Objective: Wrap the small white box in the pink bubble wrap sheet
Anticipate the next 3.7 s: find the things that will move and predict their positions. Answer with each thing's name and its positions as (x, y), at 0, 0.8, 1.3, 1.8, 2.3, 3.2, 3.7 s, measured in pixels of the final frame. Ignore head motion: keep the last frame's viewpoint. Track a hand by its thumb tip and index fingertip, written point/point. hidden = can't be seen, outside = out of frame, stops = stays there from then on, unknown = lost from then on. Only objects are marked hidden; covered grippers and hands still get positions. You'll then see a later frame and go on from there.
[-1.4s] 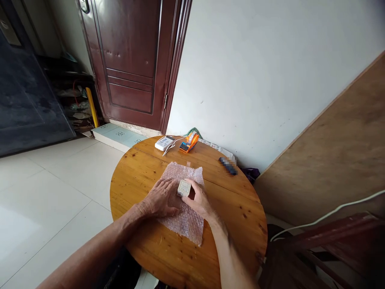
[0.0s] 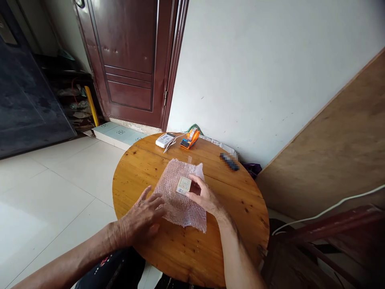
pink bubble wrap sheet: (180, 195) (191, 184) (189, 181) (188, 187) (187, 186) (178, 180) (181, 179)
left hand: (156, 221)/(166, 214) (179, 173)/(182, 174) (184, 179)/(181, 177) (181, 184)/(181, 183) (180, 184)/(184, 182) (163, 178)/(157, 176) (172, 182)/(169, 183)
right hand: (187, 193)/(187, 176) (208, 175)/(198, 172) (195, 181)/(195, 183) (193, 186)/(195, 189) (196, 184)/(193, 182) (180, 195)/(177, 184) (180, 194)/(178, 186)

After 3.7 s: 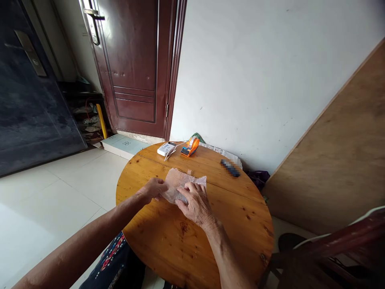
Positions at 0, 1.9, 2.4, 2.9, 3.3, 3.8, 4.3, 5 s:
pink bubble wrap sheet: (180, 185) (193, 193) (193, 191) (194, 194) (190, 191) (185, 190) stops
left hand: (171, 188)/(168, 190) (184, 197)/(183, 195) (183, 199)/(186, 194) (184, 199)/(186, 197) (188, 203)/(187, 202) (181, 201)/(185, 188) (183, 201)/(186, 191) (185, 201)/(192, 198)

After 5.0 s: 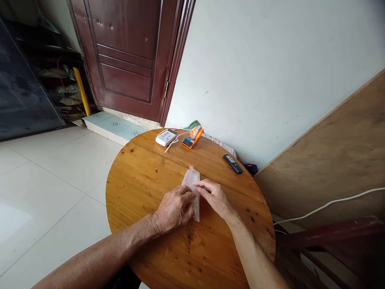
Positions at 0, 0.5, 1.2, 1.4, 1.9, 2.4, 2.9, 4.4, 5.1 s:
pink bubble wrap sheet: (192, 191) (193, 189) (193, 197) (191, 204) (192, 201) (193, 199) (191, 201) (187, 199) (188, 197)
left hand: (190, 204)/(199, 200) (191, 204)/(198, 201) (188, 201)/(185, 185) (190, 205)/(190, 192) (189, 208)/(192, 195) (190, 200)/(187, 177) (195, 199)/(186, 179) (188, 187)/(182, 179) (184, 192)/(184, 185)
right hand: (197, 187)/(194, 187) (192, 178)/(194, 179) (196, 195)/(197, 197) (198, 204)/(195, 206) (194, 203)/(195, 198) (193, 184)/(191, 187) (192, 181)/(191, 189) (192, 182)/(189, 187) (193, 181)/(191, 185)

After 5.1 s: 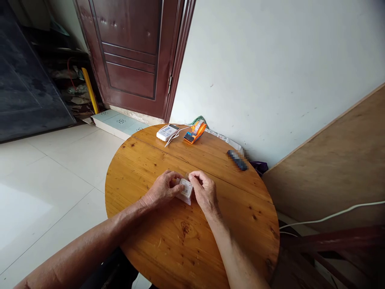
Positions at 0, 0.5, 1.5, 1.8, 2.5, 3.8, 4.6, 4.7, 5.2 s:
right hand: (191, 175)/(189, 179) (189, 178)/(188, 181) (194, 188)/(186, 183) (194, 188)/(185, 183) (197, 185)/(189, 180) (186, 169)/(189, 180) (187, 171)/(186, 167) (188, 172)/(186, 169) (187, 177)/(182, 178)

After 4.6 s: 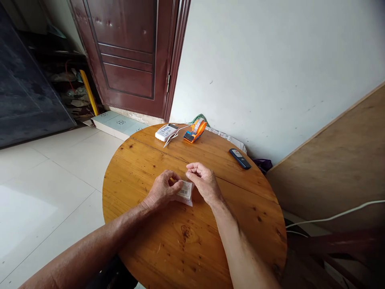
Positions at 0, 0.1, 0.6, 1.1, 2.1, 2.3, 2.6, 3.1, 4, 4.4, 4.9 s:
left hand: (181, 183)/(179, 182) (181, 182)/(179, 183) (180, 181)/(181, 179) (181, 181)/(181, 182) (180, 182)/(180, 181) (180, 182)/(180, 181) (180, 183)/(180, 174) (181, 182)/(180, 173) (178, 180)/(178, 177) (180, 182)/(180, 177) (185, 182)/(181, 178)
right hand: (187, 172)/(186, 168) (187, 173)/(186, 169) (187, 178)/(182, 179) (192, 180)/(182, 177) (194, 180)/(186, 185) (193, 182)/(184, 186) (191, 186)/(184, 192) (190, 185)/(185, 189) (191, 172)/(189, 176) (185, 171)/(186, 161) (189, 177)/(183, 174)

